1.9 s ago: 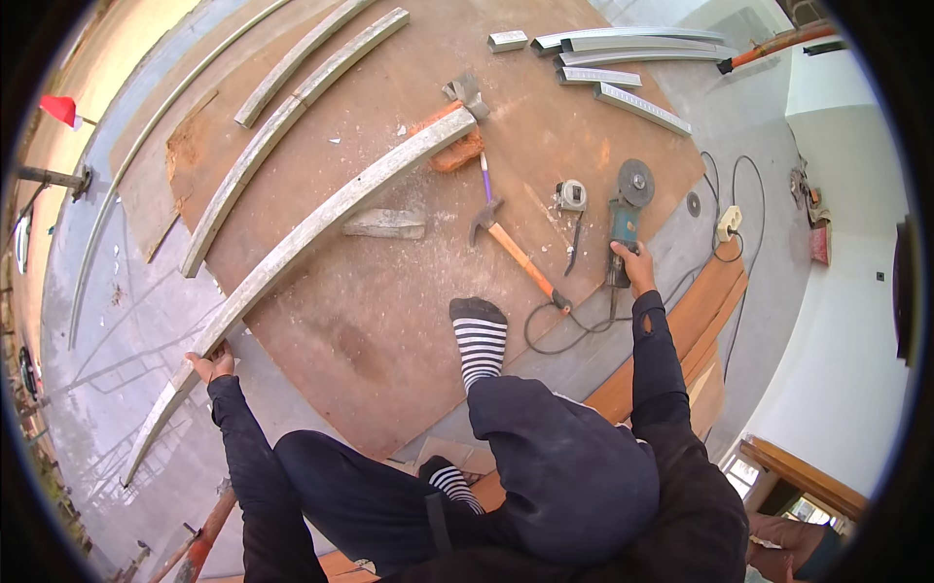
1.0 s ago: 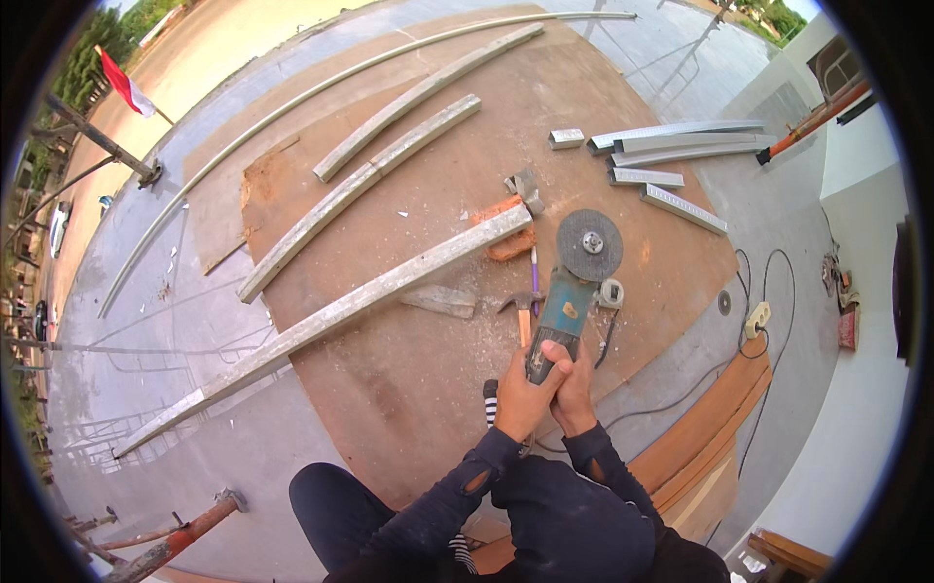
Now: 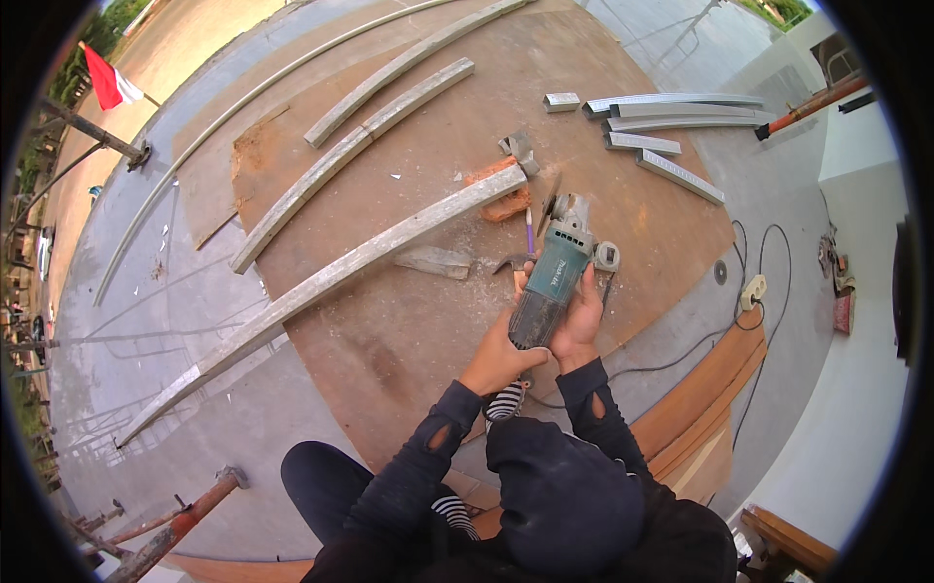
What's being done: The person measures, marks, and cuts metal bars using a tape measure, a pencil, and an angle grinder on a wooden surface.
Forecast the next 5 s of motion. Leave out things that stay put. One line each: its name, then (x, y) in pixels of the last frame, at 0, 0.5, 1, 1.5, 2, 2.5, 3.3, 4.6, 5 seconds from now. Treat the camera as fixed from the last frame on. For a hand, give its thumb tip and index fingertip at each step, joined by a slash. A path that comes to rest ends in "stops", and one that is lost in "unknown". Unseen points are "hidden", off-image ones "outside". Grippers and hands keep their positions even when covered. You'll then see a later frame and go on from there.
teal angle grinder: (555, 274) (560, 276) (572, 274) (594, 244) (577, 202) (567, 200) stops
long square metal bar: (309, 290) (309, 290) (309, 290) (309, 290) (329, 277) stops
left hand: (548, 355)/(530, 315) (548, 354)/(527, 306) (558, 351)/(535, 304) (482, 302)/(460, 252) (361, 276)/(339, 266) stops
right hand: (601, 265)/(542, 254) (607, 264)/(545, 257) (619, 266)/(553, 263) (580, 274)/(585, 261) (578, 238)/(582, 214) (567, 234)/(571, 207) stops

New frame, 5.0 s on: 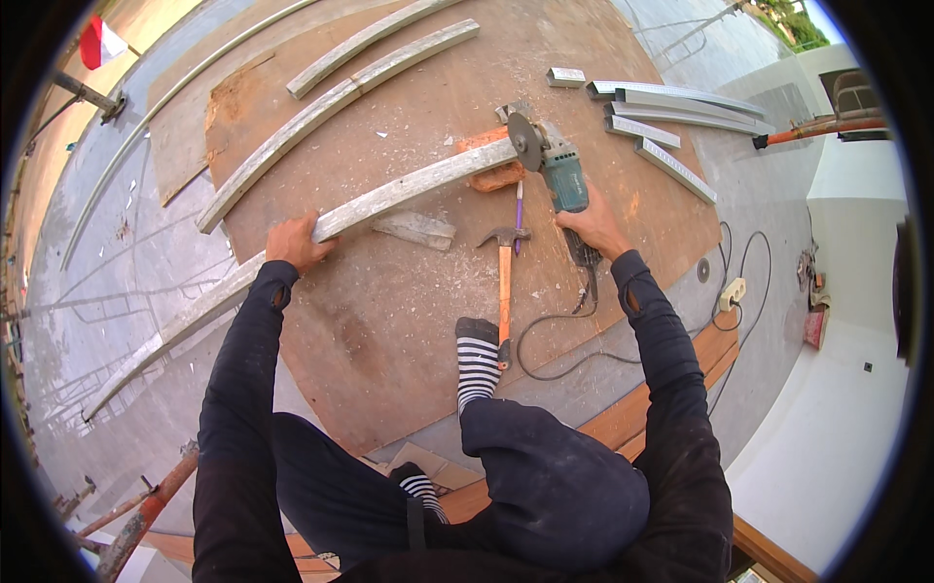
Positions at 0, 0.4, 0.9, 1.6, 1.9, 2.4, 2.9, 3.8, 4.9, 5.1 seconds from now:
teal angle grinder: (562, 181) (559, 179) (558, 178) (558, 178) (558, 178) (558, 179) (575, 197) (557, 169) stops
left hand: (334, 239)/(313, 227) (336, 240)/(314, 225) (334, 239)/(312, 228) (335, 240)/(317, 222) (333, 239)/(317, 224) (329, 236)/(317, 227) (326, 229)/(309, 217) (325, 204)/(304, 217) stops
right hand: (560, 216)/(569, 186) (559, 215)/(568, 186) (556, 214)/(566, 186) (556, 215)/(565, 186) (555, 215)/(565, 185) (554, 216)/(565, 188) (569, 235)/(577, 206) (553, 207)/(563, 182) stops

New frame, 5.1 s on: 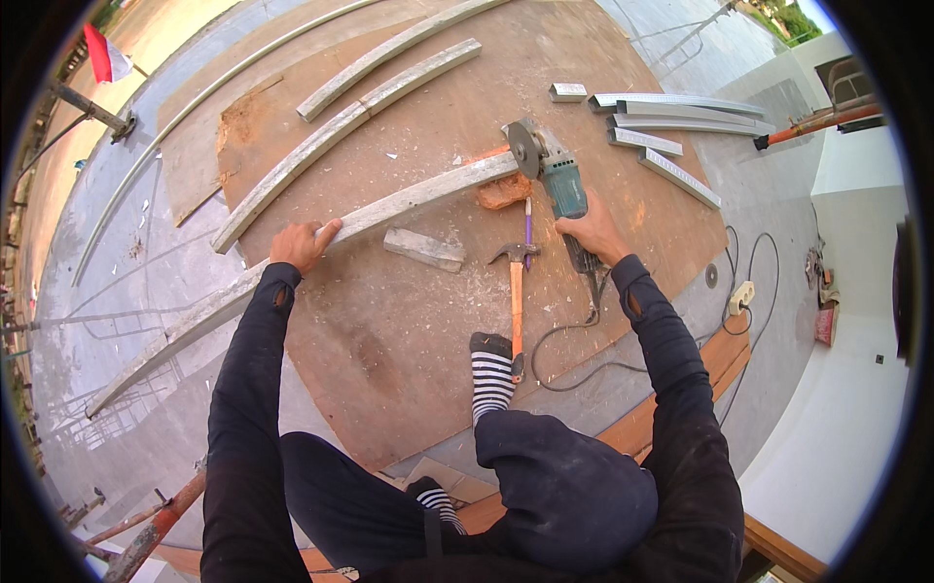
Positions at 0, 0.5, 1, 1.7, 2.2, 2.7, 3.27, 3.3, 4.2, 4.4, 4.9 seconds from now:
teal angle grinder: (562, 187) (563, 199) (602, 228) (658, 268) (656, 277) (653, 279) (650, 272) stops
long square metal bar: (299, 248) (301, 245) (306, 241) (312, 228) (287, 252) (285, 261) (270, 268) (271, 269) (307, 278) (315, 271) (335, 263)
short weathered metal bar offcut: (425, 249) (425, 249) (425, 249) (425, 249) (425, 249) (425, 249) (425, 249) (425, 249) (393, 299) (395, 297) (407, 298)
left hand: (339, 223)/(319, 238) (339, 222)/(321, 237) (336, 223)/(318, 233) (325, 224)/(305, 235) (299, 259)/(280, 246) (275, 276)/(258, 267) (277, 295)/(261, 270) (281, 290)/(264, 259) (298, 273)/(287, 246) (324, 277)/(308, 248) (351, 275)/(340, 244)
right hand: (560, 224)/(570, 196) (561, 236)/(571, 209) (583, 256)/(611, 222) (656, 276)/(635, 274) (637, 292)/(635, 297) (635, 293)/(637, 298) (498, 301)/(512, 283) (488, 301)/(502, 280) (388, 314)/(390, 289) (391, 304)/(397, 281) (595, 251)/(624, 244)

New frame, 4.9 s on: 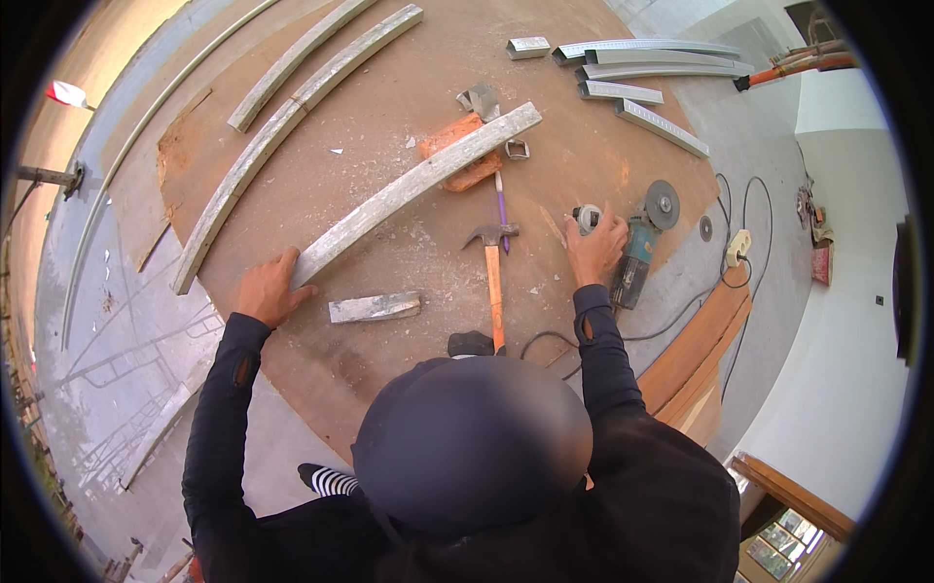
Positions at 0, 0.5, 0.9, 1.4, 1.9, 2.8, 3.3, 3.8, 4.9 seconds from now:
long square metal bar: (304, 270) (281, 284) (281, 284) (281, 284) (281, 284) (268, 300) (290, 269) (291, 269) (315, 234)
tape measure with green blade: (588, 219) (454, 253) (368, 257) (260, 343) (200, 364) (204, 367) (197, 366) (187, 380) (177, 374)
left hand: (313, 291)/(296, 260) (452, 304)/(454, 227) (359, 259)/(346, 247) (258, 359)/(246, 338) (212, 374)/(200, 357) (212, 373)/(202, 359) (206, 374)/(196, 362) (197, 382)/(186, 369) (192, 376)/(182, 361)
right hand: (577, 219)/(609, 208) (473, 232)/(448, 212) (378, 228)/(372, 229) (580, 166)/(579, 160) (550, 97)/(557, 101) (338, 262)/(317, 244) (490, 156)/(478, 125) (360, 235)/(335, 220) (387, 216)/(351, 190)

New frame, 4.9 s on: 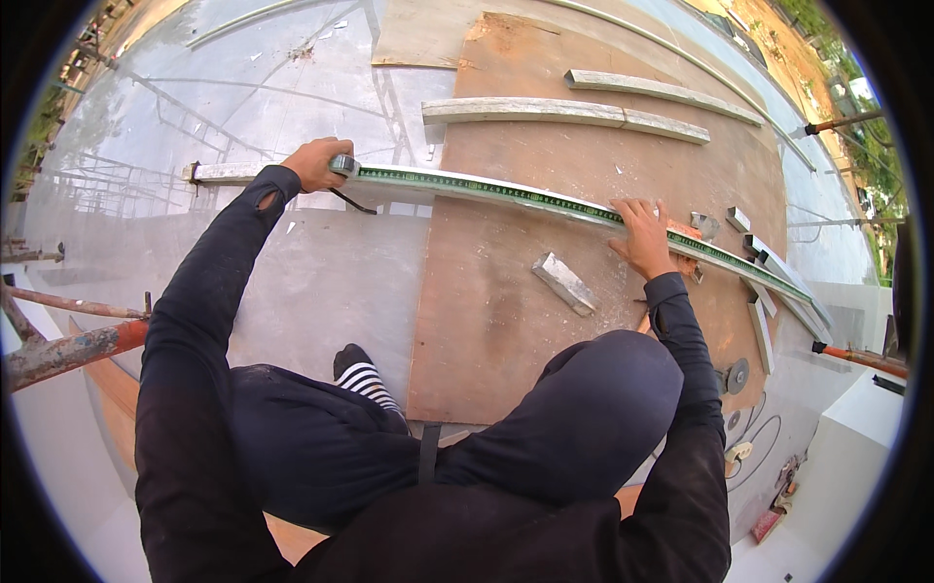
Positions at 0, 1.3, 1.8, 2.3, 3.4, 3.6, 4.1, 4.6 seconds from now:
long square metal bar: (518, 197) (543, 212) (553, 217) (564, 220) (547, 214) (537, 209) (549, 209) (523, 201)
tape measure with green blade: (343, 165) (335, 173) (337, 170) (317, 174) (341, 165) (326, 176) (353, 169) (346, 172)
purple pencil: (673, 298) (673, 298) (673, 298) (673, 298) (683, 192) (558, 82) (451, 62) (428, 55)
left hand: (340, 182)/(346, 162) (328, 183)/(330, 167) (332, 180)/(334, 163) (315, 183)/(317, 168) (336, 173)/(337, 159) (321, 186)/(321, 171) (345, 179)/(344, 162) (339, 183)/(341, 167)
right hand: (615, 241)/(616, 205) (677, 309)/(686, 310) (667, 328)/(664, 335) (664, 321)/(667, 331) (676, 178)/(669, 164) (528, 77)/(514, 70) (413, 82)/(414, 85) (392, 72)/(392, 78)

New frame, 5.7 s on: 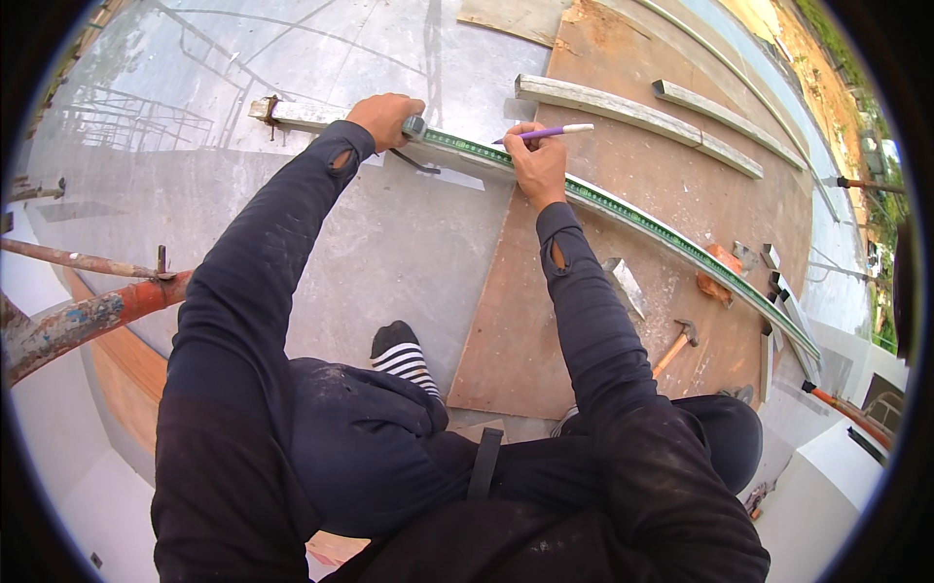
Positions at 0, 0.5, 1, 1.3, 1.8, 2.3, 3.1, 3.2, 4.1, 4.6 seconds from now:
tape measure with green blade: (413, 127) (413, 127) (414, 126) (413, 127) (414, 126) (416, 153) (414, 156) (415, 156) (453, 198) (643, 234)
purple pencil: (543, 133) (537, 131) (536, 130) (536, 132) (536, 132) (536, 139) (535, 142) (532, 144) (643, 36) (757, 157)
left hand: (402, 138)/(408, 120) (401, 139)/(406, 120) (401, 137)/(407, 120) (401, 138)/(405, 121) (403, 136)/(408, 119) (406, 161)/(414, 140) (408, 166)/(415, 144) (408, 166)/(415, 145) (446, 209)/(448, 189) (628, 246)/(638, 224)
right hand: (507, 137)/(508, 138) (506, 137)/(504, 139) (506, 137)/(504, 140) (505, 136)/(503, 139) (506, 137)/(503, 141) (507, 143)/(505, 146) (502, 148)/(503, 152) (500, 149)/(501, 153) (617, 56)/(633, 67) (742, 170)/(741, 185)

